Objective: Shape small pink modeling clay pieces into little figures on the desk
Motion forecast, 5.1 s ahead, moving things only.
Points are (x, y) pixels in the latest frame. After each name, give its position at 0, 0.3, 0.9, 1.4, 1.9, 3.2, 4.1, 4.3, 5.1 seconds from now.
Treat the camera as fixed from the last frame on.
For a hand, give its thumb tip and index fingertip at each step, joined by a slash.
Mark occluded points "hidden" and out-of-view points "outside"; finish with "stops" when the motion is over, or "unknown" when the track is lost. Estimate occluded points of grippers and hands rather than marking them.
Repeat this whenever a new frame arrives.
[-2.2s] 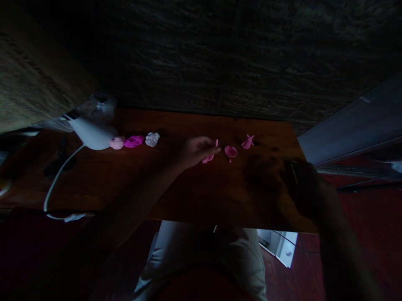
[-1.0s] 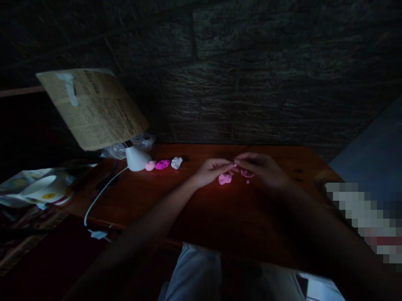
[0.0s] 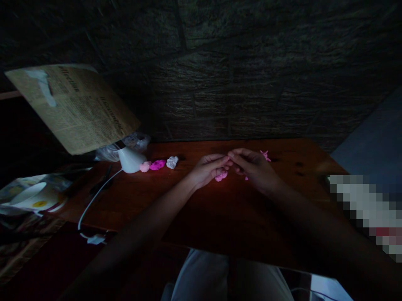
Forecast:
left hand: (229, 159)/(230, 161) (227, 154)/(230, 161) (229, 157)/(231, 160) (230, 155)/(233, 158) (225, 157)/(224, 153) (228, 156)/(227, 155) (227, 157)/(227, 158) stops
right hand: (227, 152)/(227, 159) (229, 153)/(228, 157) (228, 157)/(227, 156) (229, 159)/(227, 157) (227, 160)/(223, 159) (227, 158)/(224, 158) (225, 160)/(226, 160) (225, 159)/(226, 162) (227, 157)/(229, 159)

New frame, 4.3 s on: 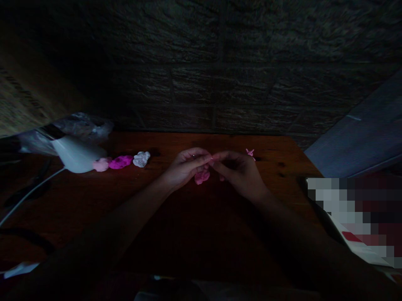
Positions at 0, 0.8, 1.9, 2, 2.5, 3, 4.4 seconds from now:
right hand: (208, 162)/(208, 163) (210, 158)/(212, 159) (212, 158)/(212, 155) (213, 157)/(212, 157) (213, 160)/(212, 160) (213, 159)/(211, 159) (213, 157)/(213, 155)

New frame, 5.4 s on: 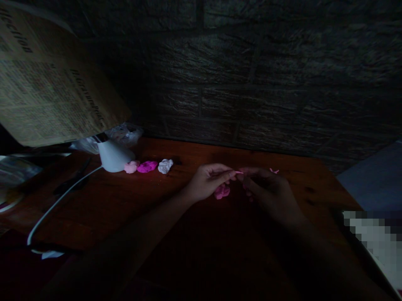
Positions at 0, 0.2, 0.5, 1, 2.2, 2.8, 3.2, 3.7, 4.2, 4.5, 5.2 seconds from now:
left hand: (236, 175)/(237, 177) (237, 175)/(236, 180) (236, 175)/(236, 178) (236, 174)/(237, 176) (236, 174)/(235, 169) (234, 168)/(238, 170) (234, 168)/(236, 174) (236, 172)/(236, 174) (234, 169)/(234, 175) (235, 171)/(235, 175) (234, 170)/(233, 170)

